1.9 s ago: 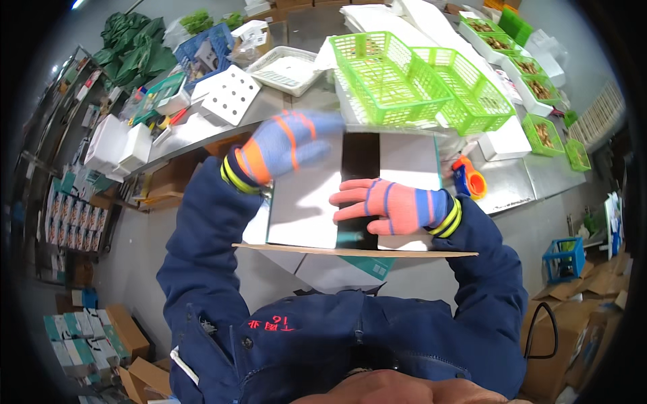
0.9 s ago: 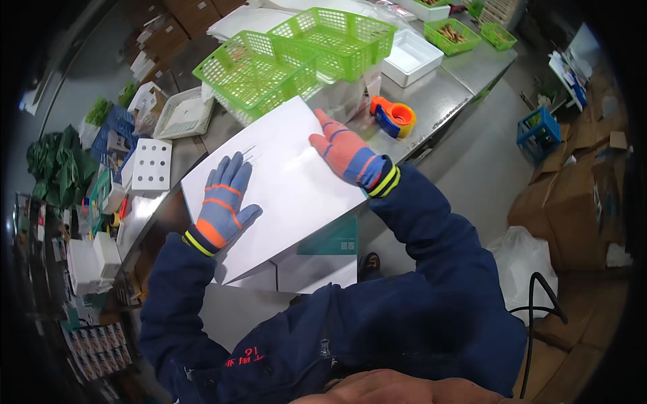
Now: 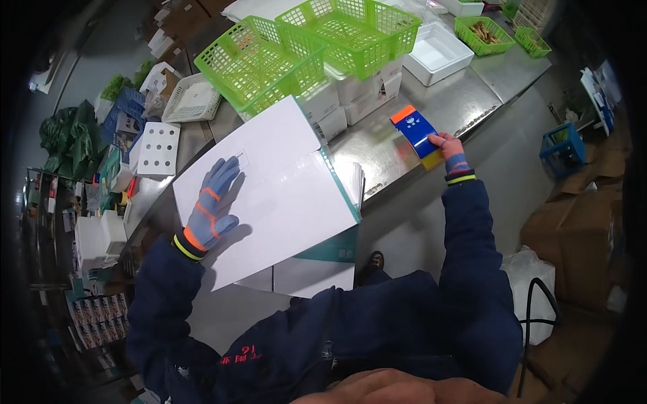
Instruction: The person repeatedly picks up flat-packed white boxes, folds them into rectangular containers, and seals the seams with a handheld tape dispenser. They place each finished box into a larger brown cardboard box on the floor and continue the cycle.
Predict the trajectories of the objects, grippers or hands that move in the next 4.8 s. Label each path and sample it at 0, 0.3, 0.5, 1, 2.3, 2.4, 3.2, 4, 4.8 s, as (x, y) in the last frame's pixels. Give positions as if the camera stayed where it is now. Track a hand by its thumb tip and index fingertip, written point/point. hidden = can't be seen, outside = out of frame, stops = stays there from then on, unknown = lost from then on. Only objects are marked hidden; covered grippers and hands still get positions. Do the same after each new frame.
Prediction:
white printed cardboard box: (268, 190) (278, 188) (271, 197) (293, 187) (262, 190) (263, 189) (272, 200) stops
blue and orange tape dispenser: (418, 135) (382, 95) (186, 157) (214, 173) (170, 205) (170, 202) (176, 205) (189, 210) (201, 209)
left hand: (242, 222)/(238, 172) (230, 206)/(236, 162) (201, 216)/(229, 165) (181, 190)/(215, 152) (152, 200)/(172, 179) (161, 193)/(176, 181) (151, 196)/(170, 177) (173, 193)/(185, 193) (186, 191)/(195, 194)
right hand: (430, 134)/(428, 134) (373, 169)/(387, 143) (221, 196)/(222, 175) (322, 148)/(343, 129) (310, 143)/(331, 141) (308, 146)/(330, 138) (225, 209)/(215, 201) (233, 183)/(220, 189) (263, 160)/(258, 169)

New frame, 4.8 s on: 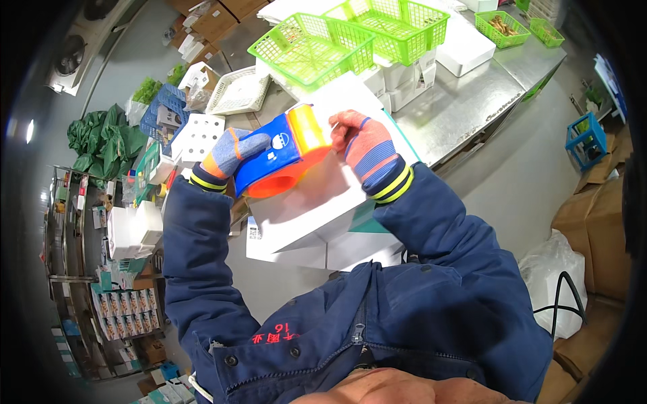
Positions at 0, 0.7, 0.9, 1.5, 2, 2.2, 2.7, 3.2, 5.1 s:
white printed cardboard box: (329, 172) (329, 172) (329, 172) (329, 172) (329, 172) (339, 165) (341, 154) (345, 149) (287, 313)
blue and orange tape dispenser: (283, 154) (338, 121) (343, 120) (315, 133) (324, 132) (338, 117) (233, 216) (277, 215) outside
left hand: (267, 139)/(271, 148) (336, 92)/(322, 105) (332, 100)/(318, 113) (305, 107)/(302, 120) (309, 113)/(315, 116) (322, 100)/(323, 103) (211, 218)/(223, 212) (265, 214)/(268, 215) outside
right hand: (341, 116)/(337, 124) (404, 98)/(398, 103) (382, 112)/(380, 116) (404, 104)/(398, 96) (389, 127)/(376, 84) (375, 124)/(358, 89) (383, 114)/(367, 85) (366, 109)/(340, 75) (212, 267)/(210, 279)

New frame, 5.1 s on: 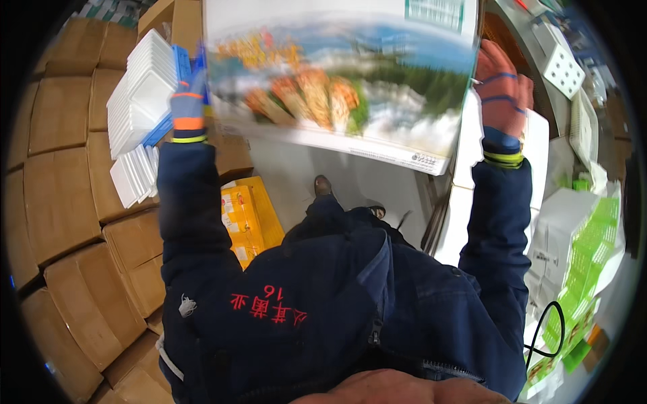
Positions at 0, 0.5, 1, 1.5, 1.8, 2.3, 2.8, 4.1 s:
white printed cardboard box: (339, 81) (293, 126) (284, 149) (284, 149) (284, 149) hidden hidden hidden
white printed cardboard box: (485, 182) (485, 182) (485, 182) (485, 182) (485, 182) (485, 182) (453, 166) (561, 235)
blue and orange tape dispenser: (202, 81) (239, 161) (286, 199) (390, 114) (526, 157) (516, 269) (516, 279) (516, 279)
left hand: (202, 77)/(203, 74) (248, 163)/(239, 164) (287, 201)/(277, 206) (389, 110)/(384, 94) (497, 162)/(514, 153) (494, 253)/(513, 261) (485, 96)/(479, 85) (558, 143)/(555, 184)
right hand: (518, 76)/(479, 44) (323, 117)/(328, 92) (370, 170)/(368, 157) (487, 249)/(495, 251) (495, 240)/(500, 235) (505, 278)/(508, 280) (478, 257)/(485, 260) (561, 311)/(559, 312)

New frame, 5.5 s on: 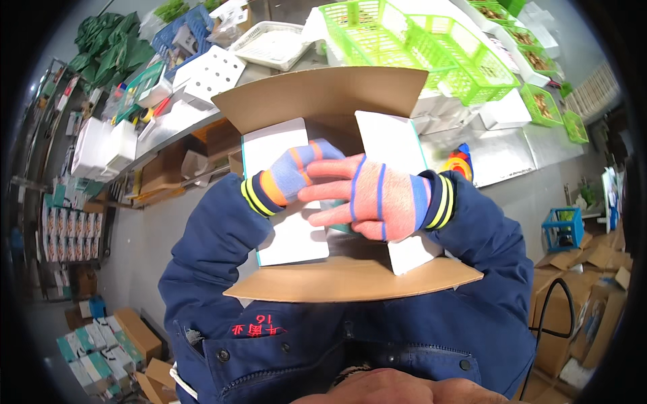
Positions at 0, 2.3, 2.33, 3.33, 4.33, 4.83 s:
blue and orange tape dispenser: (458, 164) (364, 156) (349, 159) (306, 156) (326, 165) (375, 167)
left hand: (322, 178)/(335, 164) (333, 198)/(344, 124) (330, 200)/(345, 126) (294, 199)/(288, 134) (294, 153)/(306, 136) (360, 151)/(357, 142)
right hand: (365, 223)/(322, 223) (384, 150)/(361, 134) (353, 157)/(335, 139) (400, 197)/(421, 158) (398, 146)/(391, 163) (476, 168)/(473, 181)

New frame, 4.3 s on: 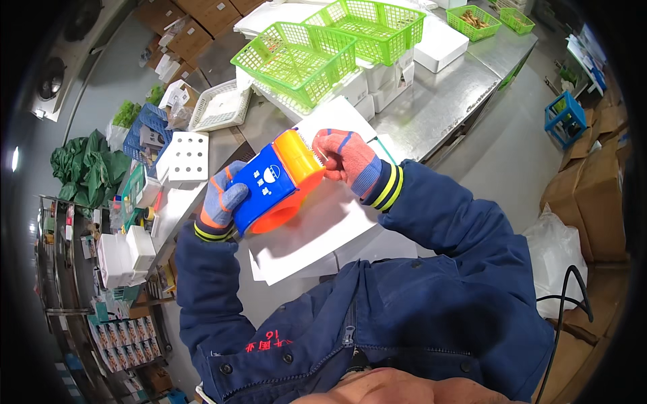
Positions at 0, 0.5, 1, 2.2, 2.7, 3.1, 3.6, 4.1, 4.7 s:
white printed cardboard box: (318, 202) (318, 202) (318, 202) (301, 225) (286, 221) (291, 222) (278, 219) (276, 241) (294, 386)
blue and orange tape dispenser: (278, 184) (316, 165) (325, 170) (284, 196) (212, 271) (233, 288) (231, 274) (218, 299) hidden
left hand: (243, 187)/(255, 170) (295, 159)/(294, 154) (308, 164)/(298, 159) (278, 197)/(278, 190) (191, 279)/(202, 268) (217, 293)/(223, 288) (229, 272)/(222, 273) (248, 268)/(242, 267) outside
right hand: (322, 138)/(324, 154) (417, 112)/(422, 125) (370, 158)/(373, 163) (351, 182)/(335, 149) (347, 178)/(336, 142) (352, 173)/(344, 138) (311, 147)/(305, 112) (322, 127)/(306, 130) (266, 362)/(271, 362)

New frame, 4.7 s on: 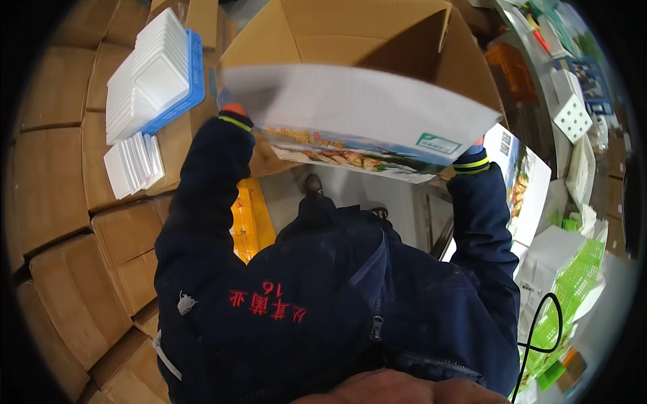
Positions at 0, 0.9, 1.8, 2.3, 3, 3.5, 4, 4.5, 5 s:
white printed cardboard box: (359, 91) (255, 137) (268, 139) (267, 139) (280, 129) hidden hidden hidden hidden
white printed cardboard box: (511, 197) (511, 197) (511, 197) (511, 197) (511, 197) (511, 197) (511, 197) (460, 224) (518, 279)
blue and orange tape dispenser: hidden hidden hidden (223, 172) (309, 156) (526, 286) (477, 341) stops
right hand: (445, 99)/(418, 89) (279, 148)/(285, 127) (291, 164)/(294, 142) (293, 153)/(298, 142) (361, 187)/(364, 172) (469, 315)/(478, 300) (466, 345)/(467, 338) (446, 318)/(447, 320) (460, 344)/(459, 341)

